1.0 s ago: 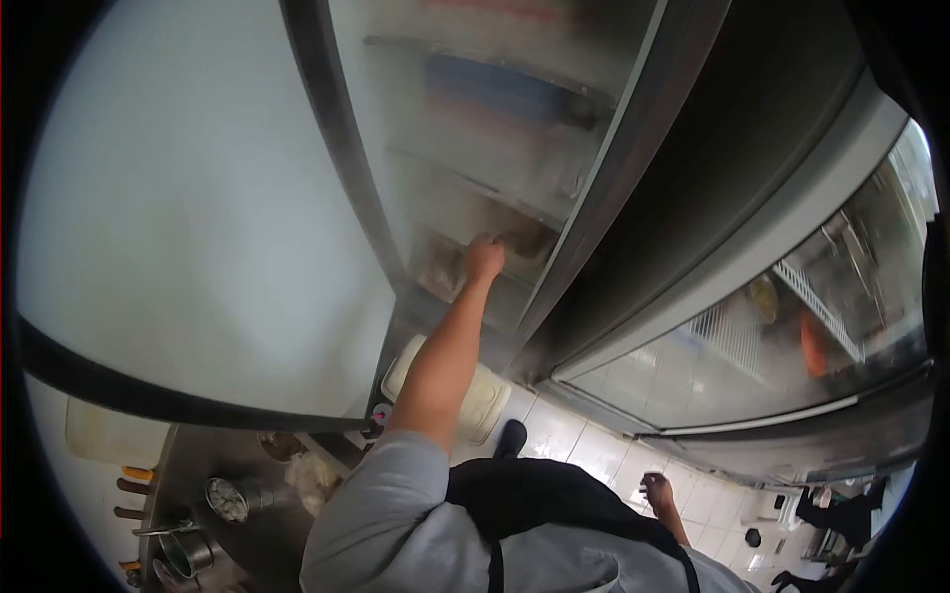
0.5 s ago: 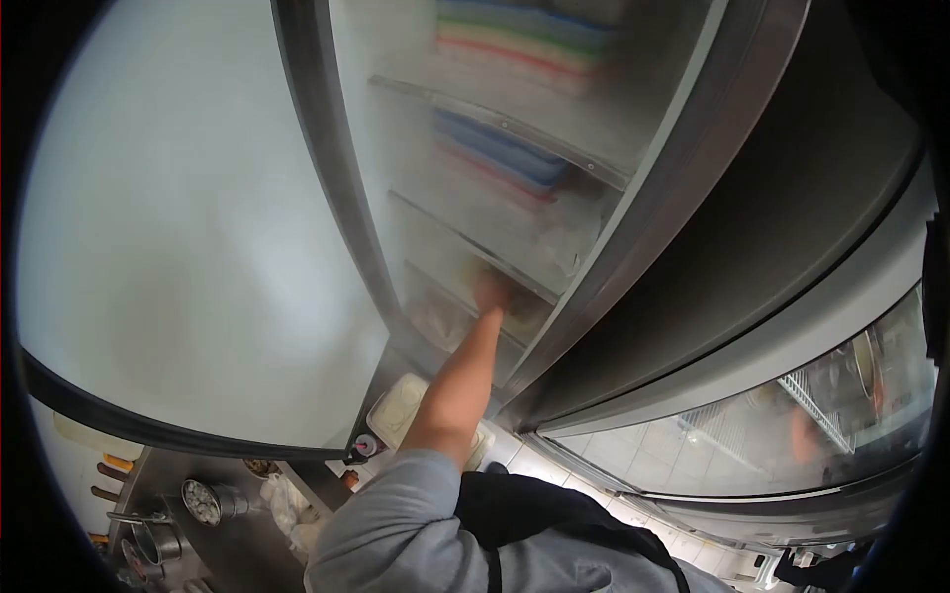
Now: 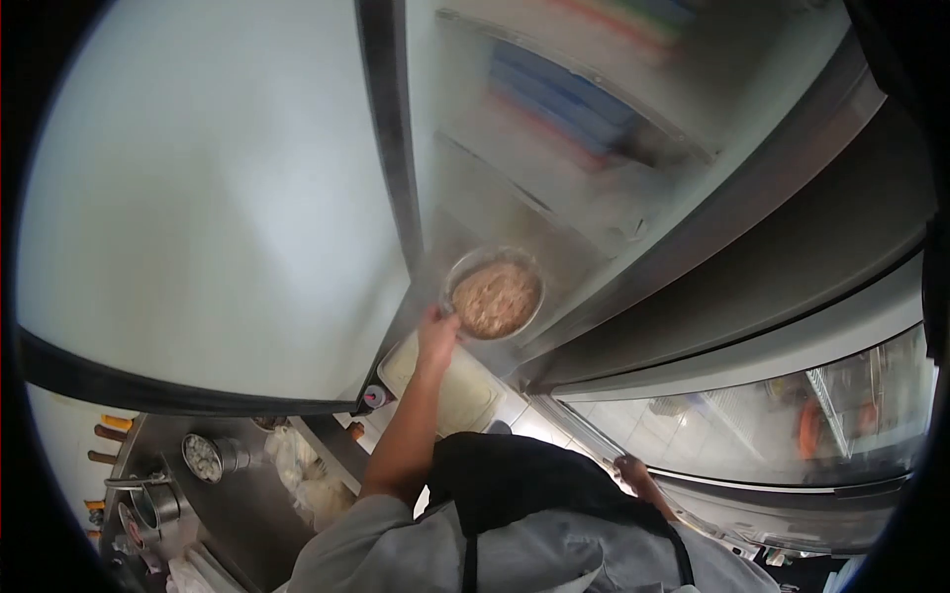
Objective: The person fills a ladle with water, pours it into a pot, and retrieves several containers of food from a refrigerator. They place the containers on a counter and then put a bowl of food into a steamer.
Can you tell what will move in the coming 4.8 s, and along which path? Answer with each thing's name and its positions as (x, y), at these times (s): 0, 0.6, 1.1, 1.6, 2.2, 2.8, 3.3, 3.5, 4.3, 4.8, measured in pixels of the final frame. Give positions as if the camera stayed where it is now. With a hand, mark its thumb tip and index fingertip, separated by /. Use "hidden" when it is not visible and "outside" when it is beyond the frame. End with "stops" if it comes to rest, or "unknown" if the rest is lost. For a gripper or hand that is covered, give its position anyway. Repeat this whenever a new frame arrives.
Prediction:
metal bowl of minced meat: (494, 294) (385, 456) (379, 510) outside outside outside hidden hidden hidden hidden
left hand: (458, 314)/(452, 307) (360, 493)/(354, 497) (394, 550)/(393, 556) outside outside outside unknown
right hand: (614, 467)/(611, 468) (479, 421)/(477, 409) (408, 433)/(401, 432) outside/(364, 591) outside outside unknown

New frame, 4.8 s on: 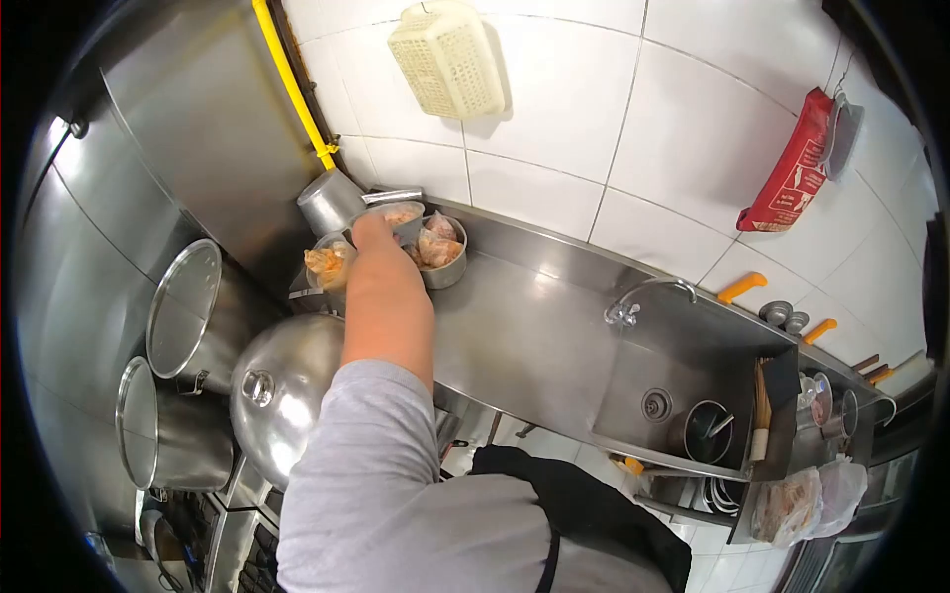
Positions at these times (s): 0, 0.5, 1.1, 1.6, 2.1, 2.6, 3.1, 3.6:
left hand: (377, 215)/(382, 218) (378, 222)/(379, 226) (431, 223)/(428, 221) (697, 517)/(699, 512) outside outside unknown
right hand: (672, 547)/(671, 542) (659, 558)/(660, 553) (644, 559)/(640, 559) outside outside outside outside unknown

